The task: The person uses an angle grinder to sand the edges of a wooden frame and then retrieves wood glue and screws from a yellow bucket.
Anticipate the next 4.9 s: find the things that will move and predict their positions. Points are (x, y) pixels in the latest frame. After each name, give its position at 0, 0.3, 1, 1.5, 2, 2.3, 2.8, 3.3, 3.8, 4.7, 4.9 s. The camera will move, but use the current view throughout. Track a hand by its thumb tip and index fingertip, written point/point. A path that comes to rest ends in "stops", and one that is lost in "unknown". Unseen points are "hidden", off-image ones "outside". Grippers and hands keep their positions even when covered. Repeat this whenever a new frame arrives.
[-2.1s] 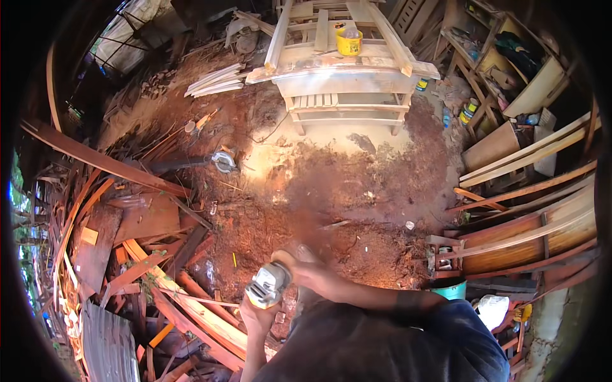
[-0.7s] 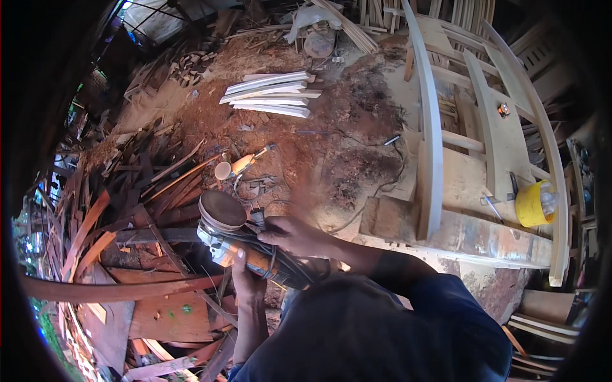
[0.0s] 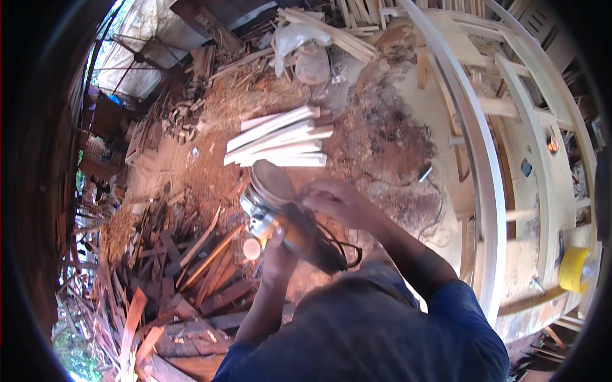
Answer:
orange angle grinder: (285, 224) (300, 157) (282, 90) (264, 75) (267, 98) (269, 83) (277, 86) (259, 123) (250, 122) (297, 177) (297, 177)
black power plug with cord: (304, 198) (333, 137) (350, 89) (407, 249) (415, 320) (415, 364) outside (463, 312) (417, 142) (428, 198) (420, 189)
left hand: (277, 230)/(290, 207) (294, 166)/(300, 155) (283, 94)/(290, 82) (259, 68)/(270, 70) (261, 99)/(269, 93) (268, 73)/(270, 77) (266, 92)/(272, 85) (255, 129)/(255, 123) (255, 128)/(248, 124) (300, 183)/(298, 177) (301, 182)/(292, 180)
right hand: (310, 203)/(301, 194) (320, 149)/(316, 142) (350, 86)/(348, 89) (414, 244)/(409, 247) (353, 381)/(356, 379) outside outside (458, 311)/(462, 305) (414, 144)/(415, 145) (424, 195)/(427, 199) (420, 186)/(419, 192)

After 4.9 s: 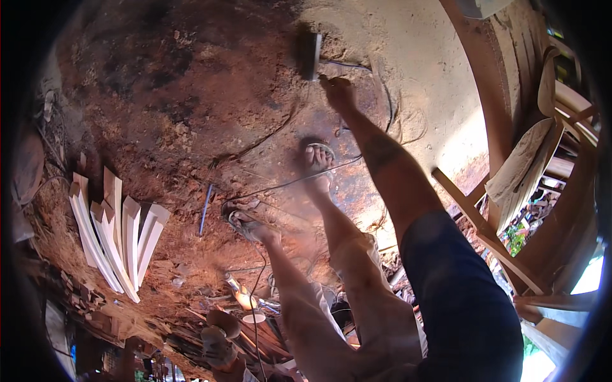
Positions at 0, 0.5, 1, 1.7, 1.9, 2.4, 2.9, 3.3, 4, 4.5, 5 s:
orange angle grinder: (222, 351) (207, 340) (201, 332) (188, 329) (183, 329) (178, 326) (183, 327) (186, 330) (190, 335) (166, 328) outside
black power plug with cord: (324, 82) (298, 82) (296, 84) (275, 73) (273, 73) (276, 72) (286, 57) (281, 44) hidden hidden hidden
white power strip: (314, 56) (303, 54) (303, 53) (292, 48) (288, 49) (293, 46) (294, 34) (286, 31) (292, 16) (285, 28) (285, 28)
left hand: (239, 359)/(225, 354) (225, 336)/(208, 330) (216, 325)/(199, 318) (201, 322)/(184, 313) (196, 322)/(179, 313) (191, 322)/(174, 312) (195, 330)/(179, 320) (198, 333)/(182, 323) (207, 341)/(191, 333) (187, 337)/(176, 324) outside
right hand: (321, 79)/(324, 86) (294, 82)/(300, 85) (291, 80)/(292, 89) (278, 70)/(274, 80) (269, 74)/(275, 77) (274, 70)/(280, 78) (283, 57)/(290, 65) (275, 44)/(283, 48) (265, 34)/(268, 32) (241, 329)/(227, 303) outside

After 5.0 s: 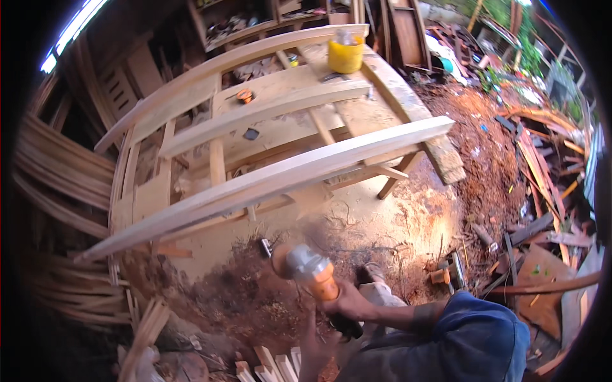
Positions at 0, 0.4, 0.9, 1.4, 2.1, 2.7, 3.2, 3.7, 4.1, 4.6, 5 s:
orange angle grinder: (320, 282) (453, 167) (494, 147) (490, 152) (471, 139) (465, 139) (466, 141) (465, 139) (471, 151) (461, 141) (490, 129)
long whitish wooden plank: (273, 179) (273, 179) (282, 201) (268, 168) (283, 208) (293, 205) (305, 199) (317, 190) (325, 185) (332, 179) (338, 174)
left hand: (339, 334)/(316, 308) (443, 245)/(448, 204) (418, 156)/(409, 119) (381, 127)/(382, 104) (385, 137)/(377, 143) (390, 134)/(383, 140) stops
right hand: (320, 305)/(320, 288) (457, 174)/(446, 168) (490, 147)/(490, 146) (487, 152)/(486, 151) (474, 138)/(465, 138) (468, 139)/(459, 139) (469, 141)/(462, 142) (465, 139)/(461, 141) (474, 152)/(467, 153) (463, 142)/(458, 142) (488, 125)/(486, 127)

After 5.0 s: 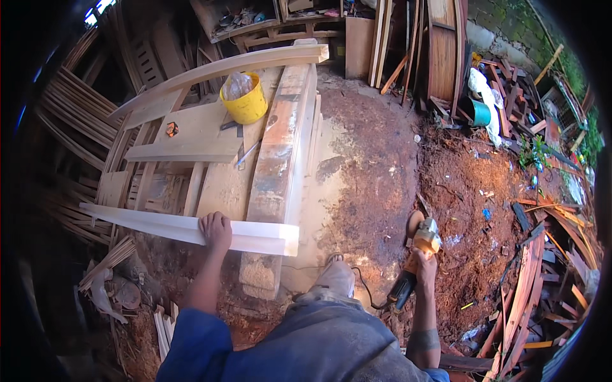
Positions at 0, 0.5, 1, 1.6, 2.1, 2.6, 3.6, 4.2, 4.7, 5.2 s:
orange angle grinder: (419, 256) (423, 161) (436, 140) (434, 143) (433, 184) (420, 216) (377, 342) (380, 344) (365, 320) (368, 264)
long whitish wooden plank: (186, 228) (247, 248) stops
shorter pale wooden plank: (179, 153) (179, 153) (169, 146) (170, 183) (197, 253) (238, 223) (239, 197) (244, 213) (248, 210) (244, 215)
left hand: (223, 217)/(222, 219) (303, 77)/(301, 81) (198, 112)/(189, 117) (173, 158)/(175, 164) (232, 289)/(210, 278) (219, 337)/(189, 312) (226, 229)/(232, 192) (204, 222)/(211, 210) (228, 238)/(227, 202) (231, 239)/(231, 203)
right hand: (417, 249)/(417, 247) (420, 161)/(422, 159) (433, 136)/(433, 140) (433, 140)/(434, 143) (433, 182)/(431, 180) (419, 218)/(420, 215) (373, 341)/(378, 339) (370, 343)/(381, 339) (357, 319)/(366, 311) (359, 267)/(364, 260)

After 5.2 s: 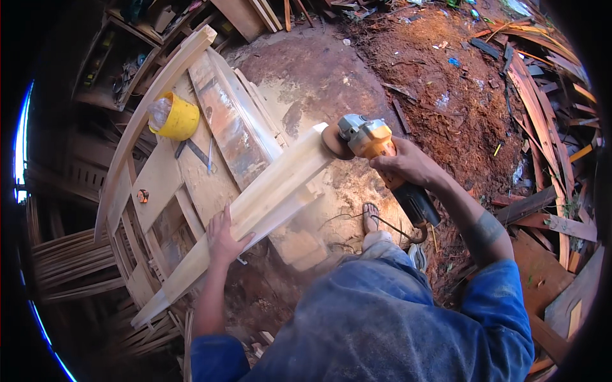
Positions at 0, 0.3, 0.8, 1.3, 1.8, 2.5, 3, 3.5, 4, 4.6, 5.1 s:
orange angle grinder: (381, 155) (383, 157) (373, 149) (389, 156) (456, 177) (454, 160) (444, 188) (398, 175) (362, 160) (359, 161) (378, 175)
shorter pale wooden plank: (251, 208) (251, 212) (250, 214) (249, 215) (244, 221) (163, 265) (226, 194) (250, 219) (257, 221) (259, 225) (259, 226)
left hand: (251, 235)/(226, 204) (249, 236)/(225, 205) (251, 236)/(226, 206) (248, 239)/(226, 210) (181, 252)/(197, 261) (94, 237)/(80, 246) (213, 252)/(203, 205) (245, 244)/(220, 209) stops
right hand: (375, 163)/(375, 155) (377, 168)/(376, 158) (369, 159)/(368, 149) (386, 168)/(385, 159) (451, 179)/(449, 175) (452, 159)/(450, 154) (440, 188)/(440, 180) (390, 181)/(390, 172) (355, 168)/(355, 157) (352, 170)/(352, 160) (367, 182)/(369, 174)

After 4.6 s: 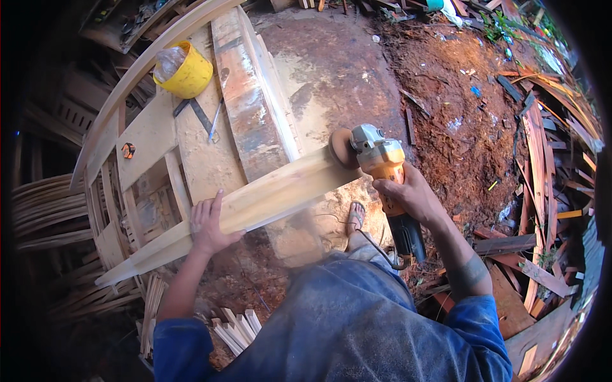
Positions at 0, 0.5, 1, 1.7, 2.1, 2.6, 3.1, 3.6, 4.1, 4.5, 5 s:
orange angle grinder: (387, 175) (402, 195) (387, 174) (456, 144) (338, 174) (178, 289) (137, 331) (138, 262) (148, 207) (140, 214) (147, 210)
shorter pale wooden plank: (249, 205) (248, 206) (247, 202) (218, 200) (218, 200) (218, 200) (218, 200) (226, 232) (225, 246) (227, 240) (241, 214)
left hand: (241, 231)/(220, 190) (240, 231)/(220, 190) (241, 230)/(220, 189) (434, 266)/(448, 233) (375, 277)/(370, 248) (210, 311)/(210, 277) (206, 315)/(212, 311) (223, 252)/(217, 253) (206, 198)/(194, 199) (205, 202)/(191, 204) (239, 274)/(226, 274)
right hand: (380, 183)/(379, 171) (391, 199)/(391, 189) (378, 178)/(378, 170) (453, 152)/(442, 151) (334, 173)/(335, 169) (180, 291)/(181, 277) (222, 234)/(216, 224) (231, 220)/(228, 189) (232, 223)/(232, 192) (229, 223)/(228, 192) (230, 238)/(217, 204)

